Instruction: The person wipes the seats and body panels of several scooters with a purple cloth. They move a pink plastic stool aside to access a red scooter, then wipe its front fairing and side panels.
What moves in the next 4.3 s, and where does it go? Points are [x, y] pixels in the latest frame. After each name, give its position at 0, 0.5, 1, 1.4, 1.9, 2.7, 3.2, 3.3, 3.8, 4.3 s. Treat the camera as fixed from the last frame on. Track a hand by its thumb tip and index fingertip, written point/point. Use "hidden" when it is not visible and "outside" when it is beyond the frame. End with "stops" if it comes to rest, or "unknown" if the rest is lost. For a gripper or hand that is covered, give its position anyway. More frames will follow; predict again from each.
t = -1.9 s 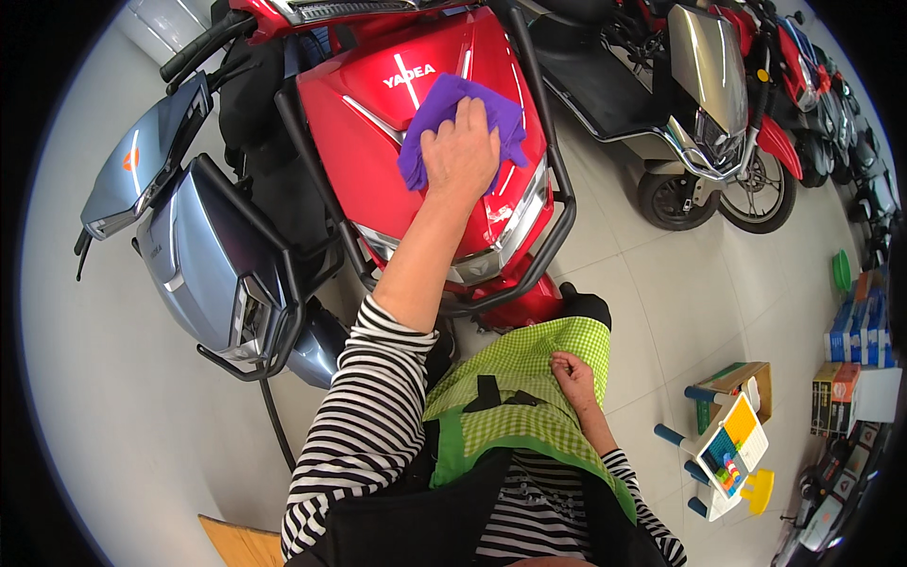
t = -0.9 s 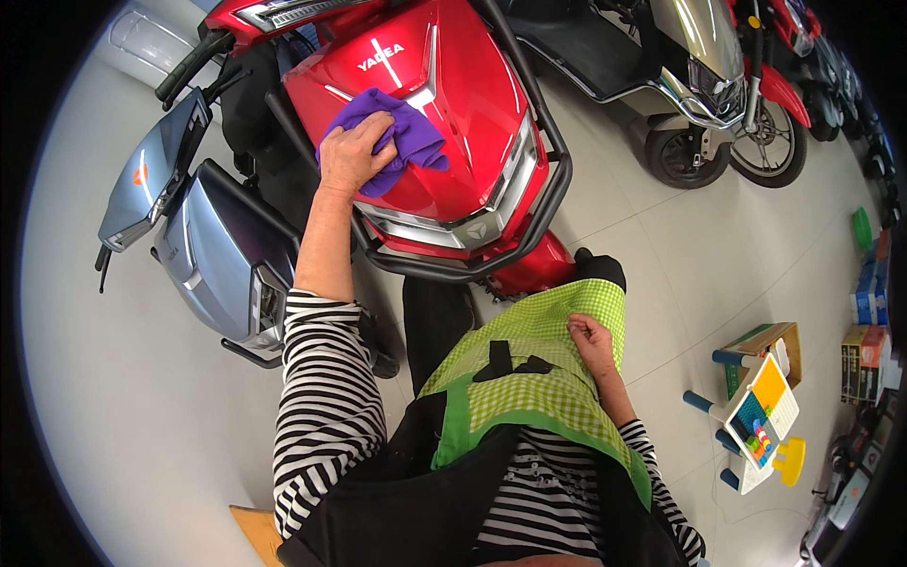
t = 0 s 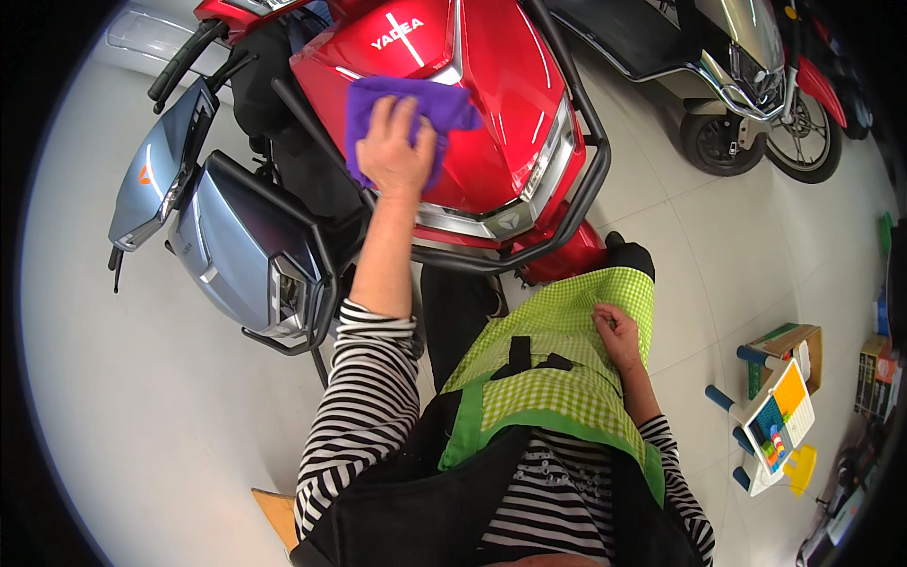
purple cloth: [407, 125] [487, 160] [501, 46] [538, 133] [435, 173] [375, 133] [336, 69] [343, 80] [420, 194] [506, 233]
left hand: [423, 119]/[410, 99] [513, 186]/[524, 153] [544, 56]/[541, 24] [573, 162]/[578, 137] [452, 184]/[448, 151] [398, 115]/[366, 94] [334, 45]/[309, 43] [345, 60]/[314, 58] [433, 184]/[382, 184] [525, 258]/[527, 236]

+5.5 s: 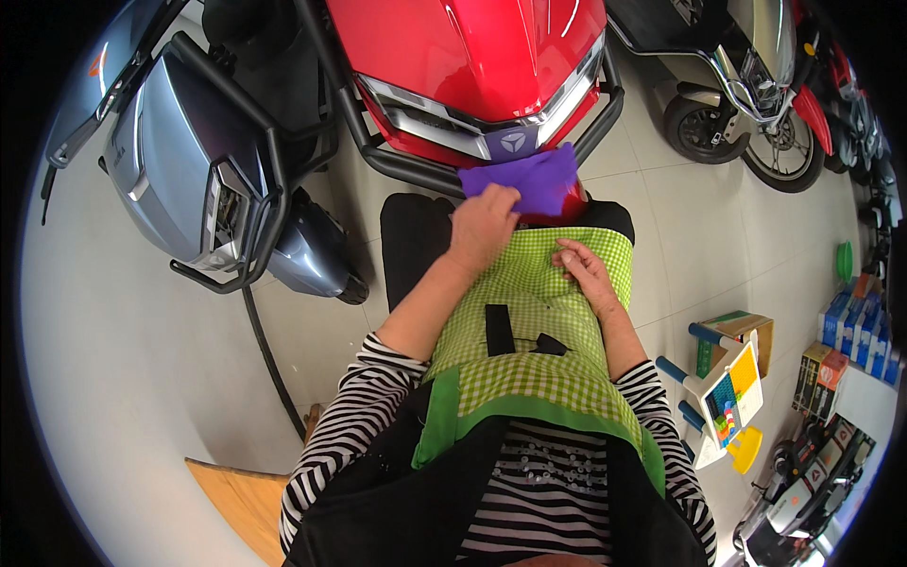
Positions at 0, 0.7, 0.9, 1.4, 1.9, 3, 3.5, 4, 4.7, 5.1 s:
purple cloth: [522, 183] [661, 109] [612, 87] [564, 135] [606, 78] [551, 148] [614, 89] [601, 120] [588, 149] [616, 114]
left hand: [514, 215]/[516, 197] [439, 67]/[428, 35] [438, 44]/[418, 10] [438, 51]/[412, 13] unknown
right hand: [564, 256]/[556, 243] [619, 138]/[628, 117] [586, 123]/[595, 90] [522, 183]/[529, 149] [557, 88]/[579, 63] [530, 196]/[526, 164] [596, 133]/[585, 106] [591, 157]/[596, 120] [591, 181]/[589, 157] [620, 140]/[617, 133]

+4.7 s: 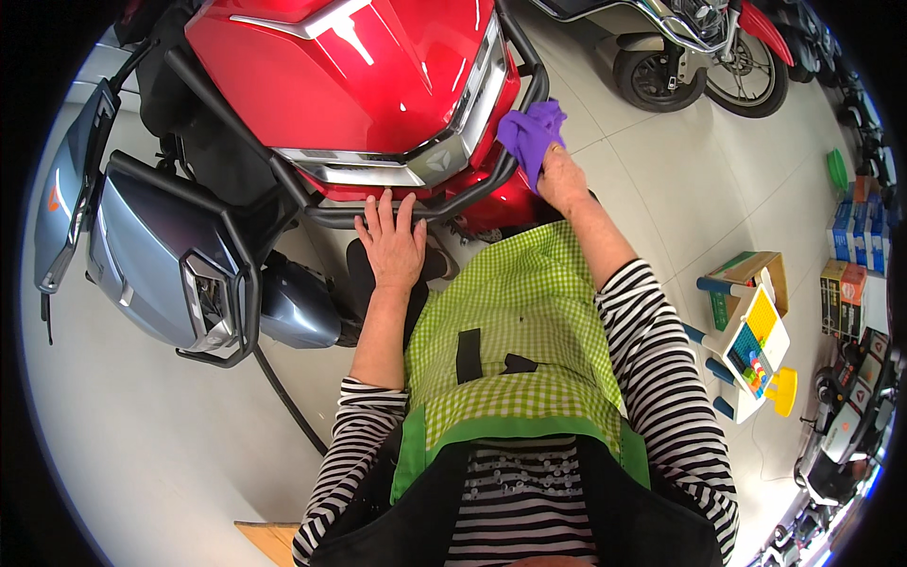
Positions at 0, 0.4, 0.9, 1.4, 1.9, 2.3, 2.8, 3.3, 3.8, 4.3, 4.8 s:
purple cloth: [531, 137] [552, 92] [535, 135] [495, 241] [516, 233] [525, 215] [438, 210] [275, 188] [269, 140] [225, 87] [210, 67]
left hand: [421, 223]/[410, 194] [420, 224]/[409, 196] [417, 223]/[411, 196] [418, 223]/[413, 196] [434, 227]/[420, 198] [511, 220]/[517, 192] [425, 221]/[421, 197] [252, 193]/[244, 186] [274, 137]/[250, 138] [211, 86]/[198, 86] [212, 52]/[202, 67]
right hand: [543, 169]/[535, 145] [562, 118]/[558, 111] [547, 169]/[536, 155] [513, 262]/[489, 223] [531, 219]/[503, 210] [553, 239]/[531, 226] [564, 231]/[552, 205] [557, 229]/[547, 204] [547, 228]/[541, 204] [361, 31]/outside [294, 44]/[271, 13]

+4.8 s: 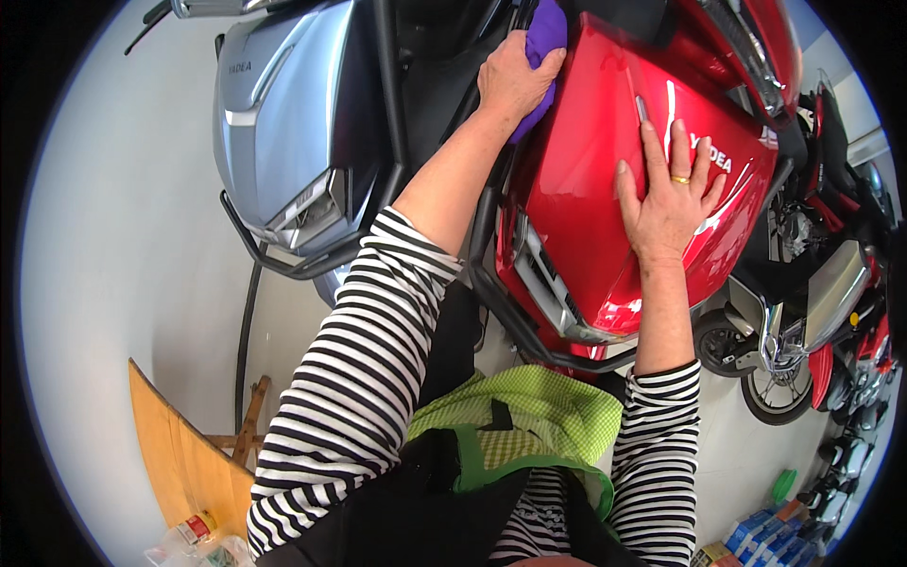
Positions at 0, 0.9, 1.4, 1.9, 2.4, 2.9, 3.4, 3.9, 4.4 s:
purple cloth: [541, 60] [482, 245] [511, 324] [475, 290] [478, 298] [520, 349] [475, 293] [515, 352] [527, 393]
left hand: [563, 57]/[532, 44] [485, 221]/[476, 227] [500, 298]/[499, 289] [476, 252]/[478, 251] [483, 257]/[485, 258] [518, 311]/[523, 312] [469, 253]/[476, 248] [518, 316]/[516, 311] [547, 372]/[541, 369]
right hand: [623, 167]/[645, 127] [627, 156]/[647, 121] [571, 344]/[571, 324] [524, 401]/[526, 387] [539, 384]/[539, 372] [542, 387]/[541, 376] [549, 388]/[548, 378] [545, 386]/[544, 376] [557, 387]/[544, 376]

